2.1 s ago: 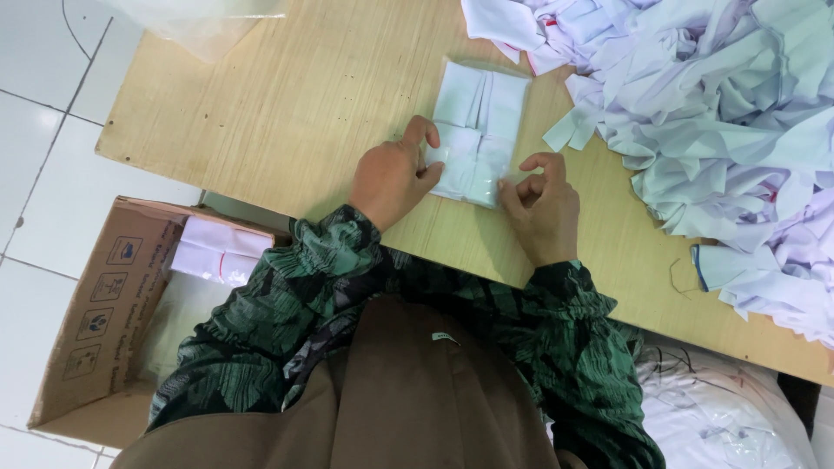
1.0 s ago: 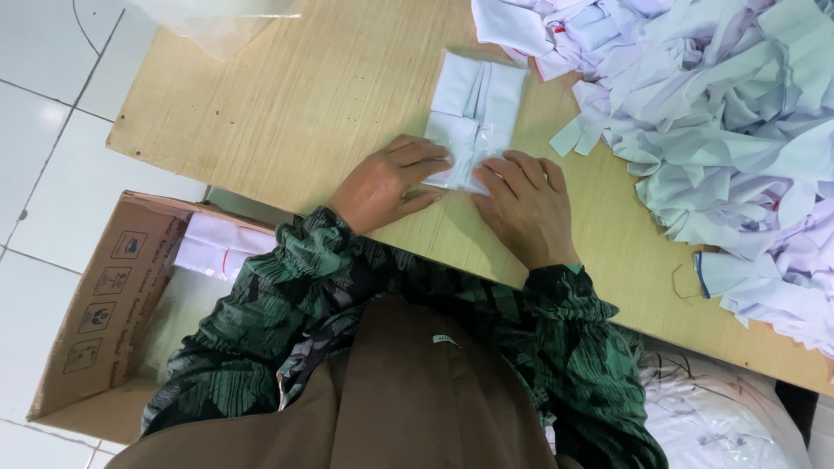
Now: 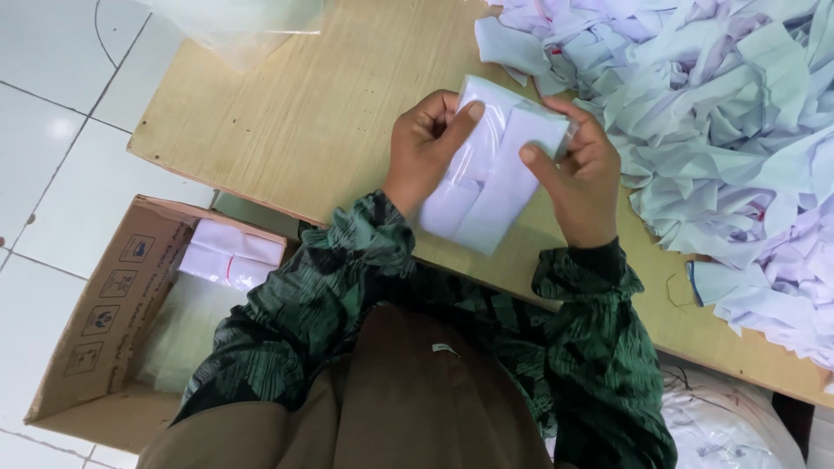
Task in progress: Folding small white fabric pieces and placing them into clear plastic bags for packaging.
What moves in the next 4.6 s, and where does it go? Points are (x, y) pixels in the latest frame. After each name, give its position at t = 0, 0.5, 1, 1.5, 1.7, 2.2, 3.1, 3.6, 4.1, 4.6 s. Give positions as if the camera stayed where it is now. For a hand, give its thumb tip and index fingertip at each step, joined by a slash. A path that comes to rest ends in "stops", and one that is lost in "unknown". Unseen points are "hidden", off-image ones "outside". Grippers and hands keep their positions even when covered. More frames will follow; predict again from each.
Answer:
clear plastic bag of folded white fabric: (494, 167) (479, 157) (477, 164) (489, 158) (486, 152) (507, 139) (485, 157) (484, 160) (486, 151) (490, 151)
left hand: (474, 107)/(473, 123) (494, 101)/(478, 116) (502, 121)/(482, 130) (509, 129)/(492, 130) (503, 117)/(491, 122) (505, 158)/(504, 138) (504, 126)/(498, 119) (496, 117)/(474, 88) (500, 106)/(490, 123) (497, 109)/(487, 122)
right hand: (524, 151)/(547, 107) (513, 115)/(510, 116) (504, 121)/(501, 123) (512, 121)/(517, 131) (512, 114)/(514, 127) (542, 101)/(548, 99) (511, 131)/(531, 102) (512, 129)/(521, 113) (516, 121)/(517, 111) (512, 118)/(512, 120)

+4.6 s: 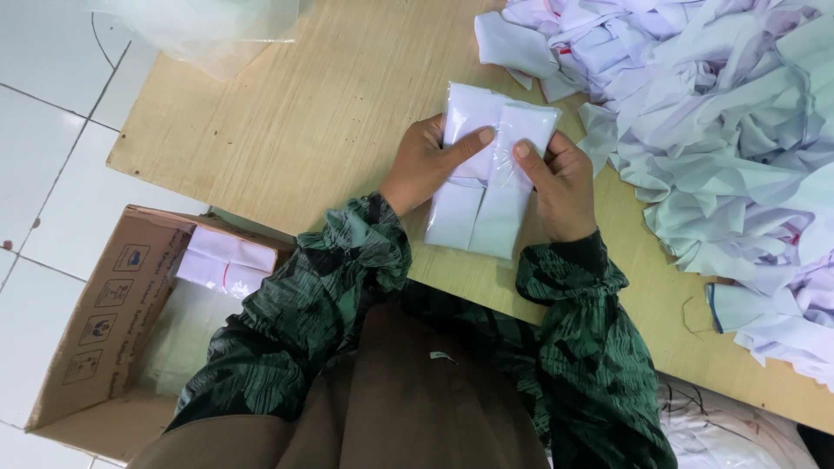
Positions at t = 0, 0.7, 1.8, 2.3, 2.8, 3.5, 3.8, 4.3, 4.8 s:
clear plastic bag of folded white fabric: (490, 173) (492, 176) (485, 169) (447, 187) (95, 315) (130, 306) (174, 288) (145, 291) (156, 279)
left hand: (496, 130)/(487, 140) (490, 116)/(485, 141) (480, 125)/(482, 136) (455, 139)/(465, 146) (219, 251)/(234, 243) (181, 287)/(205, 288) (218, 269)/(232, 274) (242, 282)/(209, 255) (264, 280)/(215, 245)
right hand: (515, 137)/(515, 137) (540, 132)/(523, 143) (548, 131)/(532, 140) (526, 141)/(518, 153) (265, 216)/(272, 211) (212, 302)/(188, 264) (249, 305)/(236, 280) (258, 303)/(249, 274) (256, 307)/(264, 280)

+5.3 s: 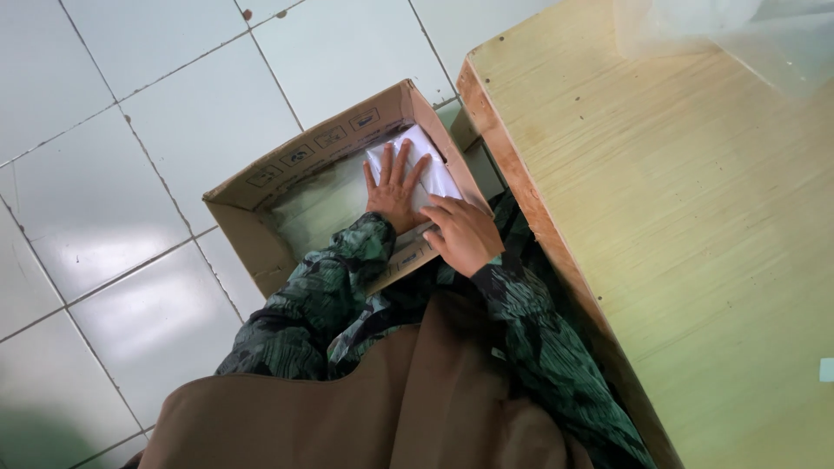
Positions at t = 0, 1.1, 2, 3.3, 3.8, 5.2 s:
clear plastic bag of folded white fabric: (412, 175) (504, 196) stops
left hand: (433, 214)/(429, 156) (771, 332)/(801, 284) outside outside outside outside
right hand: (427, 234)/(423, 207) (792, 335)/(809, 318) outside outside outside outside

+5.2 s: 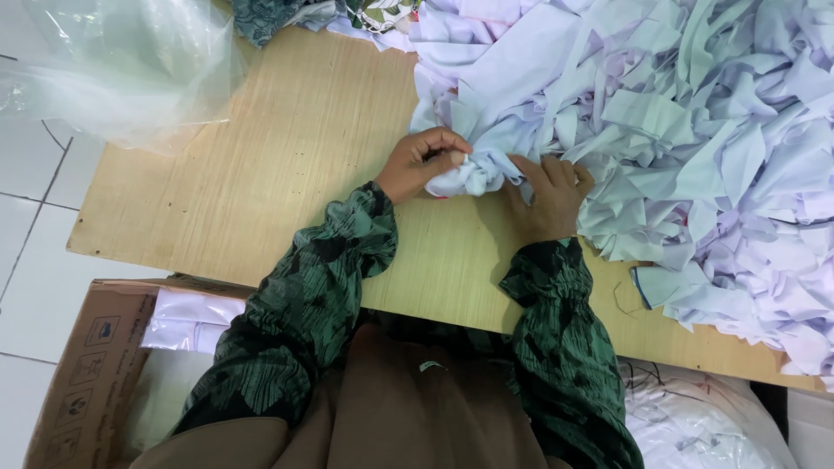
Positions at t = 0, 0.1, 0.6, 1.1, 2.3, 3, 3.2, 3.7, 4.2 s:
long white fabric strip: (521, 60) (521, 60) (521, 60) (521, 60) (521, 60) (473, 76) (462, 85) (521, 184) (484, 176)
white fabric piece with red trim: (461, 169) (467, 160) (406, 129) (390, 140) (400, 136) (385, 123) (377, 124) (357, 118) (354, 127)
left hand: (463, 154)/(469, 149) (452, 133)/(459, 131) (347, 78)/(354, 72) (473, 164)/(473, 123) (426, 128)/(423, 96) (467, 201)/(473, 180) (451, 171)/(455, 142) (428, 128)/(418, 78) (463, 184)/(461, 135)
right hand: (502, 169)/(516, 156) (519, 165)/(525, 158) (662, 181)/(641, 188) (576, 179)/(576, 161) (522, 175)/(520, 148) (496, 127)/(505, 103) (490, 136)/(506, 121) (603, 196)/(624, 168) (515, 139)/(543, 106)

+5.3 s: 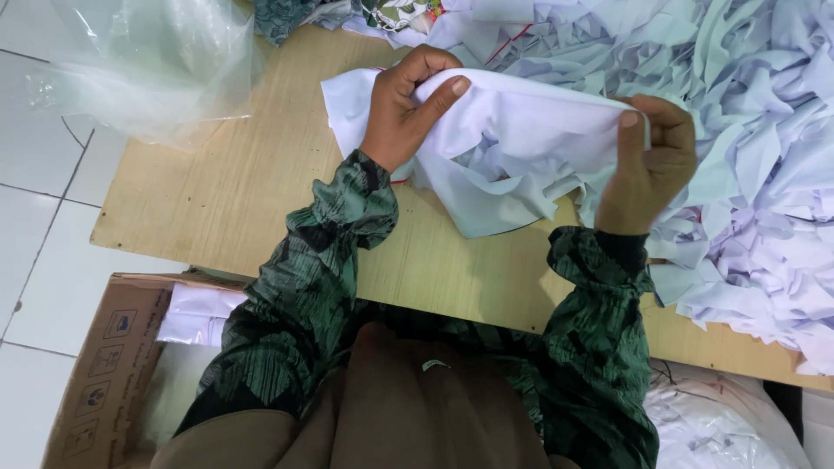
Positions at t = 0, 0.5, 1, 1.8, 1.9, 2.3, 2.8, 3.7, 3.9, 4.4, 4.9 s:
long white fabric strip: (534, 120) (477, 261) (446, 248) (446, 248) (446, 248) (452, 241) (456, 240) (460, 242) (459, 241) (460, 239) (453, 242)
white fabric piece with red trim: (358, 111) (358, 111) (375, 106) (393, 116) stops
small white fabric scrap: (489, 198) (489, 198) (463, 183) (462, 170) stops
left hand: (464, 79)/(456, 82) (403, 236)/(412, 223) (405, 176)/(406, 152) (395, 177)/(397, 161) (381, 199)/(380, 179) (369, 181)/(364, 185) (369, 245)/(369, 223) (366, 225)/(363, 226) (366, 237)/(361, 233) (360, 226)/(359, 227) (361, 190)/(357, 195)
right hand: (629, 111)/(634, 106) (601, 244)/(607, 235) (508, 199)/(512, 182) (528, 204)/(523, 179) (539, 228)/(538, 205) (563, 242)/(563, 238) (545, 276)/(553, 276) (559, 243)/(556, 231) (557, 238)/(555, 236) (530, 245)/(544, 232) (524, 220)/(516, 221)

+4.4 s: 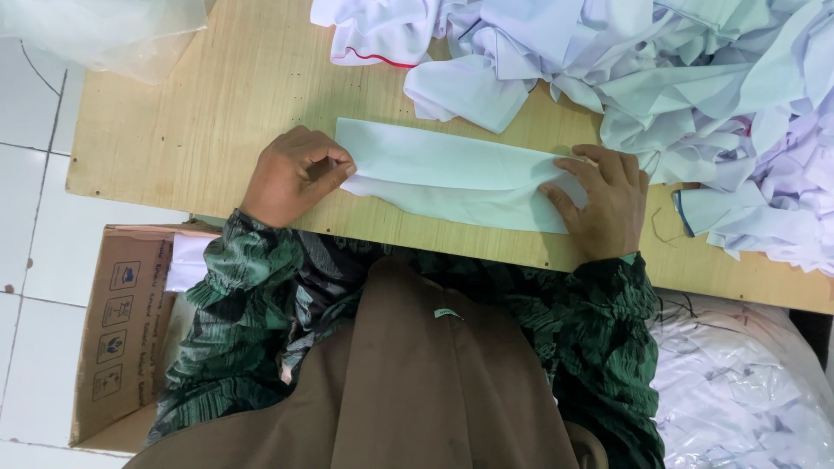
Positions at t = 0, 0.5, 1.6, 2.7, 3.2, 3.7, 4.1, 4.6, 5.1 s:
left hand: (350, 165)/(349, 166) (345, 119)/(341, 127) (360, 128)/(359, 125) (409, 195)/(413, 148) (351, 175)/(344, 159) (351, 174)/(340, 163) (353, 153)/(344, 148) (356, 125)/(354, 124) (354, 137)/(354, 130)
right hand: (544, 178)/(560, 162) (537, 149)/(528, 150) (568, 165)/(575, 170) (476, 214)/(486, 167) (517, 198)/(530, 180) (516, 197)/(528, 181) (507, 197)/(522, 178) (449, 184)/(469, 159) (477, 162)/(479, 161)

